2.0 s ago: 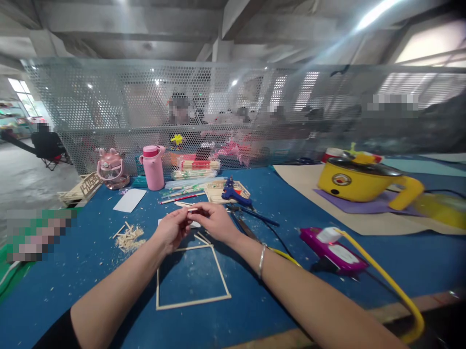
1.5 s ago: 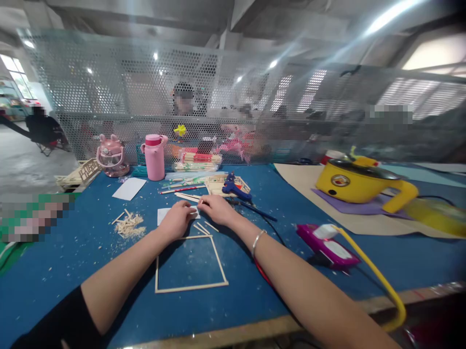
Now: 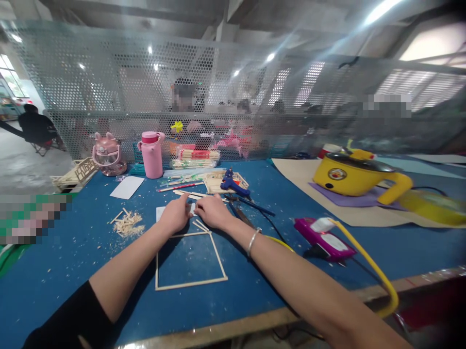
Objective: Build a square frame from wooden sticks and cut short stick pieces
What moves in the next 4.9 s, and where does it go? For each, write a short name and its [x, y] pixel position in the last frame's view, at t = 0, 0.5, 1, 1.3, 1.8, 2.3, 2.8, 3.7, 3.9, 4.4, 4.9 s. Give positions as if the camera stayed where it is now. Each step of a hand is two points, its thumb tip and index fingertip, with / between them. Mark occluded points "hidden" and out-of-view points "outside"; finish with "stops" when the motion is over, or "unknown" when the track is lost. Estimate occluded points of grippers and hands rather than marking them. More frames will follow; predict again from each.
left hand: [189, 214]/[190, 194] [189, 214]/[190, 195] [189, 214]/[190, 196] [189, 214]/[190, 196] [190, 214]/[191, 197] [194, 211]/[196, 213] [188, 210]/[193, 208] stops
right hand: [195, 208]/[197, 212] [195, 208]/[197, 212] [195, 208]/[197, 212] [196, 208]/[198, 212] [198, 196]/[198, 206] [193, 200]/[199, 211] [196, 204]/[196, 211] [198, 209]/[195, 212] [198, 207]/[194, 211] stops

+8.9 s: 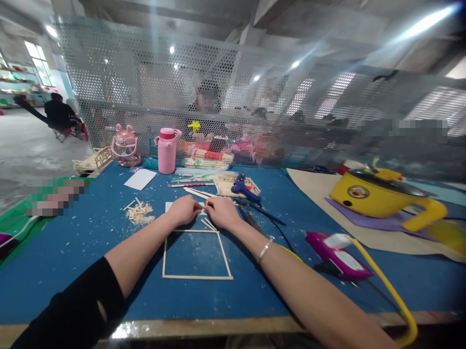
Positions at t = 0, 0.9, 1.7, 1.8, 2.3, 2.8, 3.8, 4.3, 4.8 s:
short wooden stick: [204, 207] [206, 204] [206, 207] [206, 206] [204, 207] [204, 207] [209, 206] [214, 207] [209, 205]
left hand: [198, 210]/[201, 212] [204, 209]/[203, 208] [203, 209]/[203, 213] [200, 208]/[202, 209] [199, 210]/[200, 209] [200, 210]/[200, 208] [209, 209]/[207, 215] [217, 209]/[213, 218] [215, 210]/[206, 220]
right hand: [205, 205]/[204, 209] [206, 197]/[209, 204] [209, 209]/[208, 210] [210, 208]/[207, 210] [208, 209]/[205, 211] [206, 207]/[205, 210] [205, 200]/[207, 201] [214, 201]/[211, 199] [209, 204]/[208, 200]

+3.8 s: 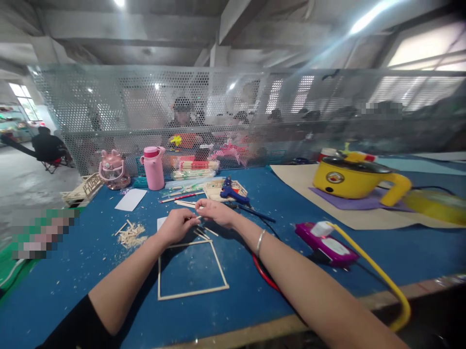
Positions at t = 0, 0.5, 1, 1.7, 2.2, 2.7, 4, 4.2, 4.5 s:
left hand: [199, 220]/[199, 226] [202, 219]/[203, 228] [200, 221]/[195, 232] [189, 217]/[191, 215] [190, 222]/[192, 219] [190, 222]/[191, 220] [194, 219]/[194, 221] [194, 220]/[197, 222] [194, 218]/[193, 226]
right hand: [193, 212]/[196, 212] [199, 212]/[198, 210] [193, 216]/[194, 212] [196, 211]/[197, 213] [195, 216]/[195, 220] stops

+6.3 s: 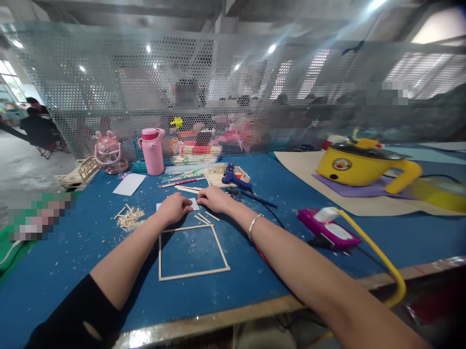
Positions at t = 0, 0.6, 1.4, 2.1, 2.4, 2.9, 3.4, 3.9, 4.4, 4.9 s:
bunch of short wooden sticks: [204, 218] [204, 218] [196, 217] [193, 214] [197, 211] [184, 204] [184, 213] [184, 207] stops
left hand: [191, 208]/[191, 205] [188, 210]/[191, 207] [181, 228]/[184, 231] [181, 212]/[184, 211] [186, 203]/[185, 207] [186, 203]/[188, 210] [189, 205]/[191, 208] [192, 209]/[196, 210] [191, 204]/[197, 207] [191, 205]/[196, 207]
right hand: [196, 201]/[198, 203] [213, 208]/[209, 206] [204, 222]/[195, 215] [203, 217]/[196, 216] [199, 211]/[196, 207] [182, 211]/[177, 204] [184, 235]/[174, 197] [179, 228]/[175, 201] [180, 225]/[177, 199] [182, 222]/[178, 201]

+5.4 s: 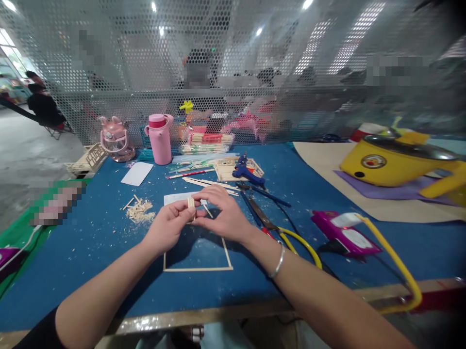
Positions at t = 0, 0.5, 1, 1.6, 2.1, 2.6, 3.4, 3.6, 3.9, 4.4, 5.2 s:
left hand: [202, 208]/[203, 205] [198, 206]/[198, 203] [192, 203]/[195, 201] [195, 205]/[196, 204] [195, 204]/[196, 203] [194, 202]/[197, 202] [199, 207]/[200, 209] [199, 208]/[202, 207] [201, 210]/[203, 211] [199, 210]/[207, 210] [197, 207]/[197, 204]
right hand: [190, 221]/[191, 201] [208, 208]/[214, 211] [209, 208]/[208, 212] [202, 199]/[199, 189] [200, 202]/[196, 187] [192, 212]/[189, 192] [189, 223]/[185, 200] [188, 221]/[186, 198] [188, 224]/[186, 199] [194, 216]/[188, 199] [204, 203]/[191, 190]

